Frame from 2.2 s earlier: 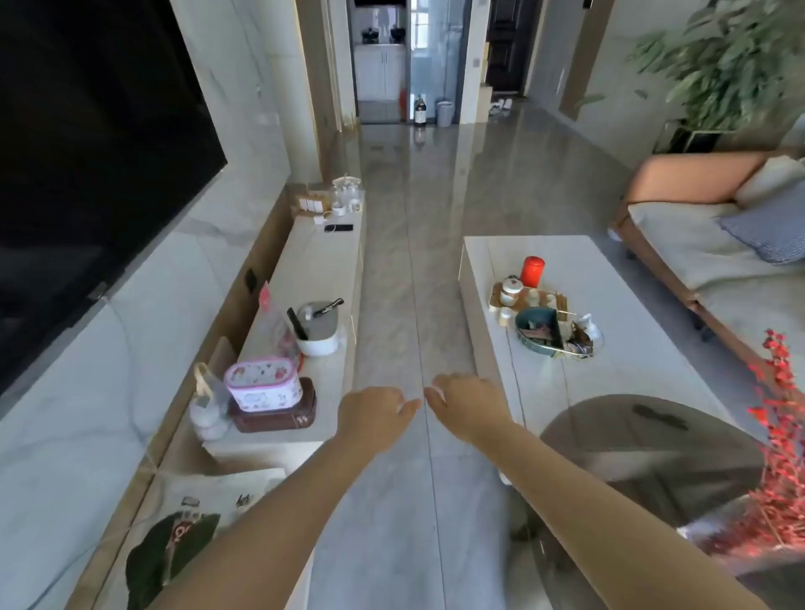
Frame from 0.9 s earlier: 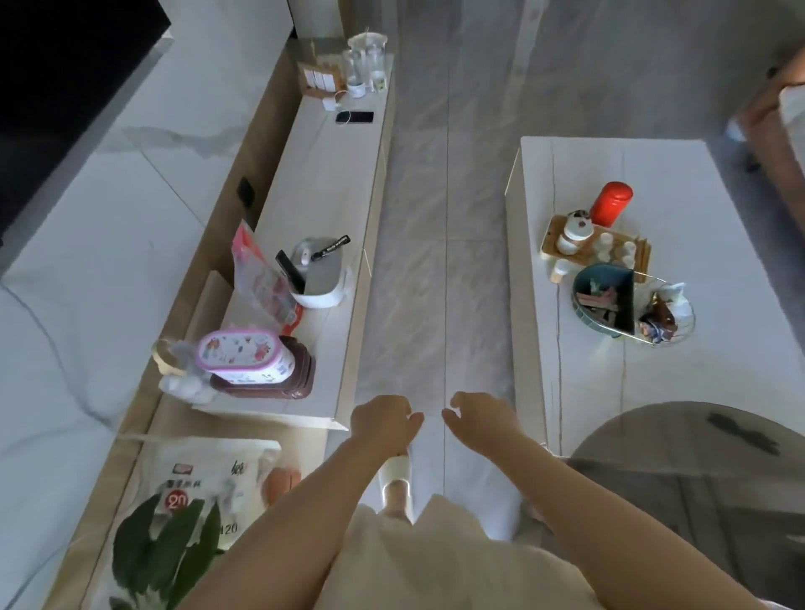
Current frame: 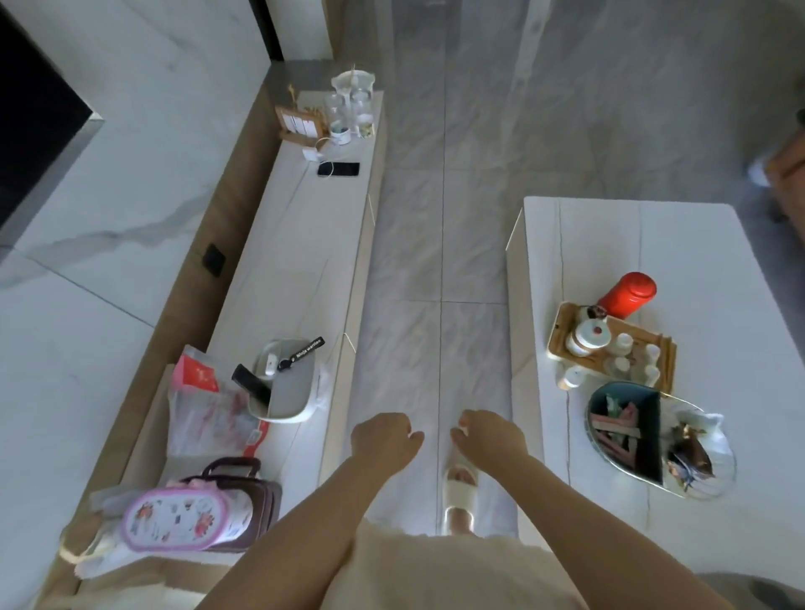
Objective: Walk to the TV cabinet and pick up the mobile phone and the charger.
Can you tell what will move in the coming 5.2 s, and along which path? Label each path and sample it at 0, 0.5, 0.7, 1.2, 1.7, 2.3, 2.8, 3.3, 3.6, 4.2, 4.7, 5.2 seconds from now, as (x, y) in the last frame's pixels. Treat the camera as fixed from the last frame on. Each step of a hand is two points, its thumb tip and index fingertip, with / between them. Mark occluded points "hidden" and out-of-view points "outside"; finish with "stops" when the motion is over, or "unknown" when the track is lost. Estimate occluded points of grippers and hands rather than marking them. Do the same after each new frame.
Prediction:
left hand: (420, 427)/(405, 428) (439, 321)/(427, 332) (430, 276)/(417, 290) (413, 200)/(404, 215) (435, 133)/(427, 148) (407, 92)/(402, 108) (372, 82)/(373, 97) (349, 94)/(355, 105) (331, 122)/(335, 118) (324, 160)/(326, 167) (318, 159)/(322, 157) (305, 155)/(316, 161)
right hand: (456, 423)/(462, 422) (468, 312)/(473, 318) (458, 270)/(465, 279) (451, 199)/(457, 210) (471, 127)/(475, 138) (429, 78)/(434, 88) (389, 54)/(396, 57) (350, 80)/(352, 88) (334, 106)/(335, 111) (325, 149)/(319, 139) (323, 161)/(331, 159) (322, 161)/(330, 167)

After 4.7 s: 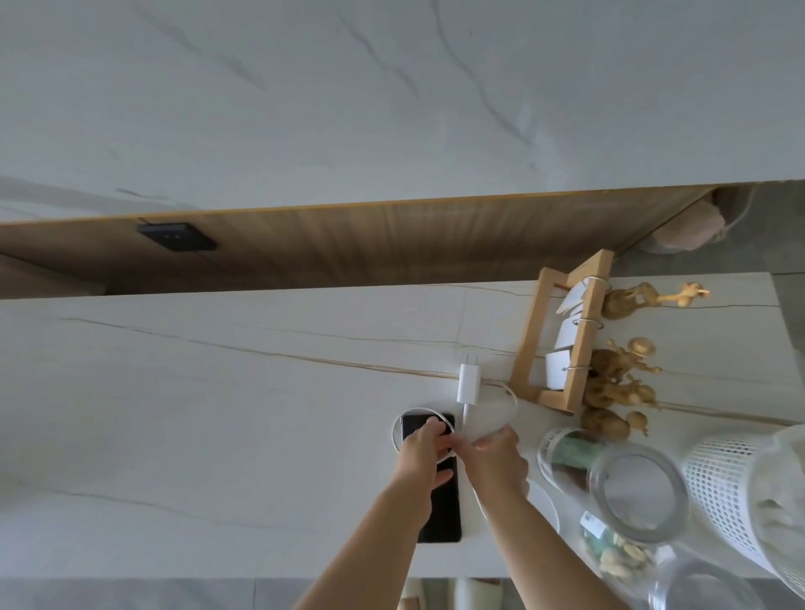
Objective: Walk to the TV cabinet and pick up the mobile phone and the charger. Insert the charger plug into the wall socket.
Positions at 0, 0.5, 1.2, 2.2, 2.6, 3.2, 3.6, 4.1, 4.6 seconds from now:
black smartphone: (439, 488) (438, 487) (434, 479) (294, 571) (141, 586) (84, 461) (144, 416) stops
white charger with cable: (469, 384) (471, 376) (466, 385) (363, 336) (213, 309) (113, 371) (141, 330) (133, 324) (127, 286)
left hand: (438, 425)/(455, 430) (416, 397)/(440, 413) (401, 464)/(407, 457) (245, 461)/(234, 546) (56, 523)/(106, 542) (22, 417)/(48, 425) (97, 386)/(102, 395) (95, 364)/(114, 367) (120, 289)/(133, 292)
right hand: (443, 433)/(482, 437) (442, 429)/(441, 448) (456, 447)/(460, 450) (312, 421)/(324, 374) (177, 398)/(180, 357) (116, 390)/(101, 404) (142, 358)/(137, 358) (145, 352)/(133, 359) (145, 323)/(156, 358)

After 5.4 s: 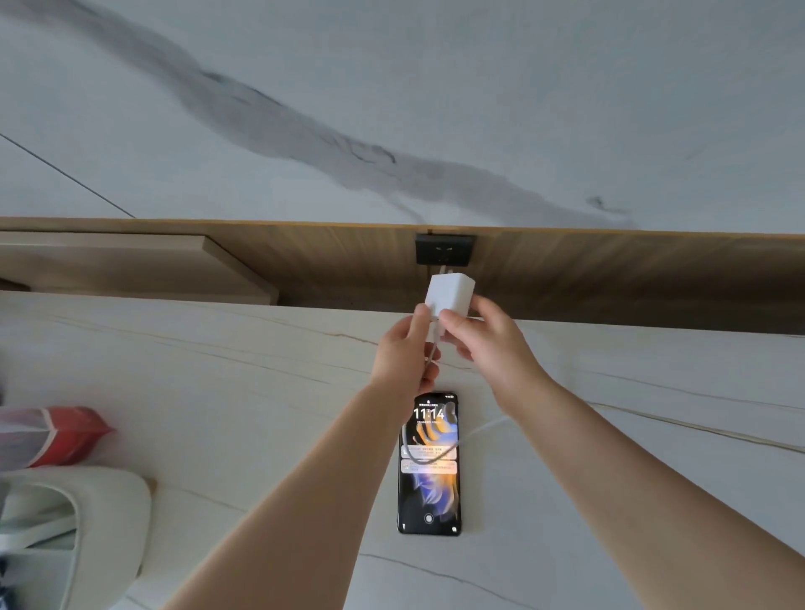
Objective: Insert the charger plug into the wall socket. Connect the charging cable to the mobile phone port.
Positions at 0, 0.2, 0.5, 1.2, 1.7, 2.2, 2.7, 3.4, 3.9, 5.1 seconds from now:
white charger with cable: (449, 297) (454, 282) (452, 266) (446, 269) (440, 267) (439, 262) (438, 262) (439, 258) (444, 259) (498, 292)
left hand: (421, 304)/(438, 318) (444, 339)/(451, 349) (449, 334)/(453, 337) (440, 334)/(445, 333) (427, 336)/(432, 334) (426, 341)/(427, 349) (427, 341)/(428, 345) (420, 335)/(431, 341) (446, 362)/(460, 358) outside
right hand: (440, 312)/(451, 295) (445, 300)/(466, 275) (447, 277)/(460, 258) (443, 281)/(456, 271) (425, 277)/(455, 258) (433, 262)/(438, 264) (436, 256)/(435, 265) (434, 260)/(436, 269) (530, 377)/(519, 367) (670, 562)/(601, 473)

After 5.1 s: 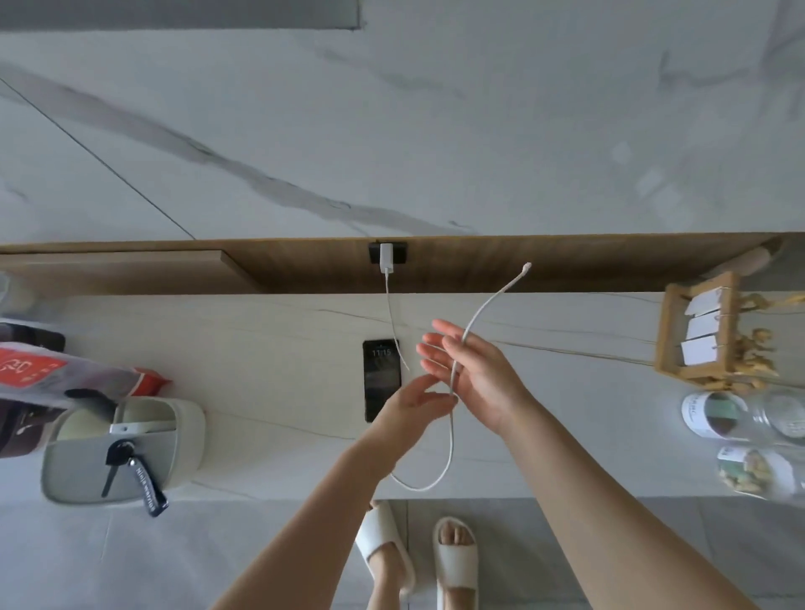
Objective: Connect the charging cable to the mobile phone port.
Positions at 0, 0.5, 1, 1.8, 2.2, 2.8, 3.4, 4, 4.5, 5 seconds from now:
black smartphone: (382, 377) (382, 377) (382, 377) (343, 352) (309, 327) (69, 112) hidden hidden hidden hidden
left hand: (452, 401)/(457, 378) (440, 472)/(442, 464) (339, 405)/(349, 386) (338, 363)/(335, 366) (316, 338)/(331, 318) outside/(179, 11) unknown
right hand: (441, 338)/(429, 323) (488, 327)/(473, 331) (420, 379)/(410, 373) (387, 346)/(375, 356) (364, 339)/(343, 334) unknown

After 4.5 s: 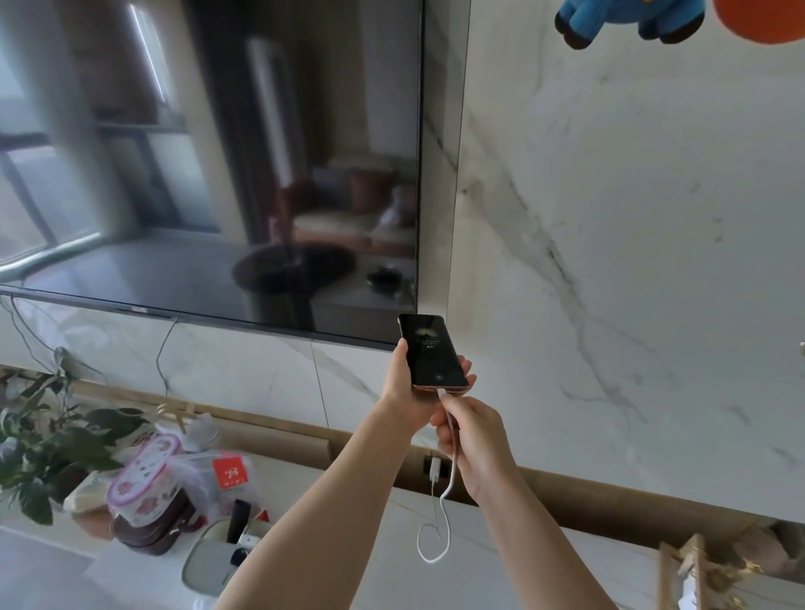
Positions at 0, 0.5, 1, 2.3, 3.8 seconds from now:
black smartphone: (433, 353) (450, 336) (461, 310) (462, 352) (486, 570)
left hand: (412, 336)/(456, 347) (420, 328)/(460, 336) (436, 301)/(470, 305) (446, 352)/(464, 357) (469, 574)/(479, 571)
right hand: (442, 396)/(435, 413) (482, 358)/(464, 350) (489, 328)/(473, 309) (489, 370)/(475, 353) (499, 592)/(486, 579)

